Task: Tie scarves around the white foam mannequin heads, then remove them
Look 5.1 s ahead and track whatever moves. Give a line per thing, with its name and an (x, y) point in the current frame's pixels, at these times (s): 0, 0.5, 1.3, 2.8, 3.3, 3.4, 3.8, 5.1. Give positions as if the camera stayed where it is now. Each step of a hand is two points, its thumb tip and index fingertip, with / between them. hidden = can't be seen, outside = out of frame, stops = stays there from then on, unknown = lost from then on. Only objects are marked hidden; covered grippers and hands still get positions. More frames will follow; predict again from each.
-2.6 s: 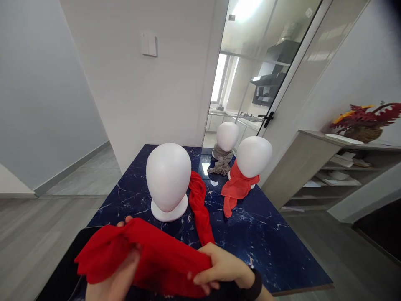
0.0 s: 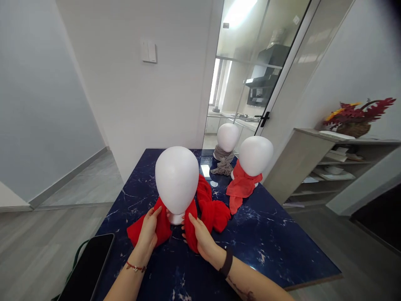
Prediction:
bright red scarf: (191, 222) (191, 227) (189, 228) (186, 238) (191, 234) (193, 235) (208, 217) (179, 227)
left hand: (164, 210)/(162, 206) (164, 220)/(159, 215) (167, 228)/(156, 217) (182, 234)/(188, 231) (185, 229)/(192, 227) (184, 229)/(191, 225) (183, 226)/(189, 222) (176, 223)/(176, 215)
right hand: (189, 212)/(184, 218) (186, 224)/(183, 226) (186, 234)/(183, 224) (182, 239)/(171, 255) outside/(290, 297) unknown

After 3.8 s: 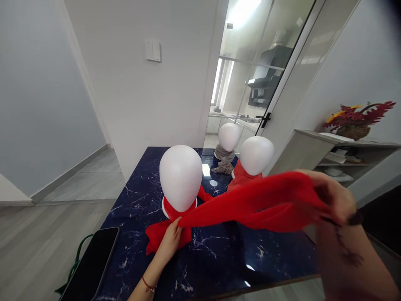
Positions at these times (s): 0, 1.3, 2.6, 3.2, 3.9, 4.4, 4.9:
bright red scarf: (210, 213) (181, 222) (196, 230) (196, 222) (185, 229) (186, 227) (187, 225)
left hand: (186, 221)/(191, 217) (179, 218)/(179, 211) (180, 219)/(179, 215) (180, 220)/(180, 214) (180, 233)/(177, 222) (187, 245)/(182, 222) (190, 247)/(189, 229)

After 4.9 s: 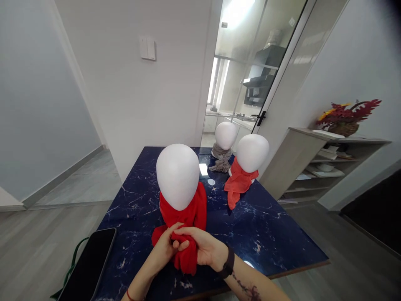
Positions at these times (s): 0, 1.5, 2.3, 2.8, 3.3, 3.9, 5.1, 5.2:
bright red scarf: (185, 222) (178, 199) (175, 220) (179, 232) (179, 239) (179, 230) stops
left hand: (188, 244)/(187, 227) (178, 223)/(181, 220) (180, 228)/(165, 215) (170, 231)/(175, 225) (162, 232)/(173, 224) (179, 244)/(182, 224) (188, 234)/(190, 232) (187, 234)/(188, 235)
right hand: (175, 230)/(174, 235) (183, 125)/(168, 120) (214, 176)/(214, 177) (193, 222)/(189, 219) (194, 225)/(192, 223) (184, 230)/(183, 229) (187, 232)/(186, 228) (189, 233)/(186, 228)

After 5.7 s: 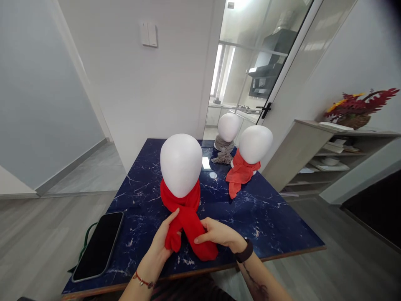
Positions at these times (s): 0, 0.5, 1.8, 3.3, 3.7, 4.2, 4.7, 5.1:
right hand: (195, 243)/(190, 237) (190, 213)/(187, 214) (193, 215)/(195, 198) (203, 208)/(202, 210) (187, 213)/(185, 207) (186, 213)/(187, 212) (193, 204)/(195, 206) (206, 184)/(206, 184)

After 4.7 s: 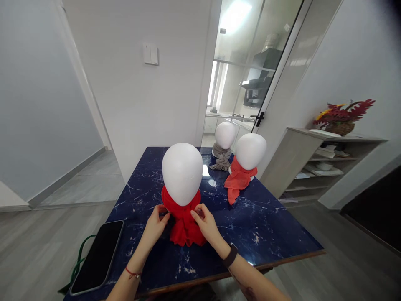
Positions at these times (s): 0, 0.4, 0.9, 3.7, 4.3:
bright red scarf: (182, 217) (282, 227) stops
white foam mannequin head: (182, 175) (182, 175) (182, 174) (283, 181) (290, 187)
left hand: (170, 211)/(166, 207) (155, 190)/(155, 188) (164, 194)/(166, 196) (176, 195)/(171, 207) (175, 195)/(172, 208)
right hand: (193, 211)/(195, 213) (205, 191)/(205, 191) (202, 199)/(198, 196) (289, 214)/(285, 213) (294, 232)/(299, 228)

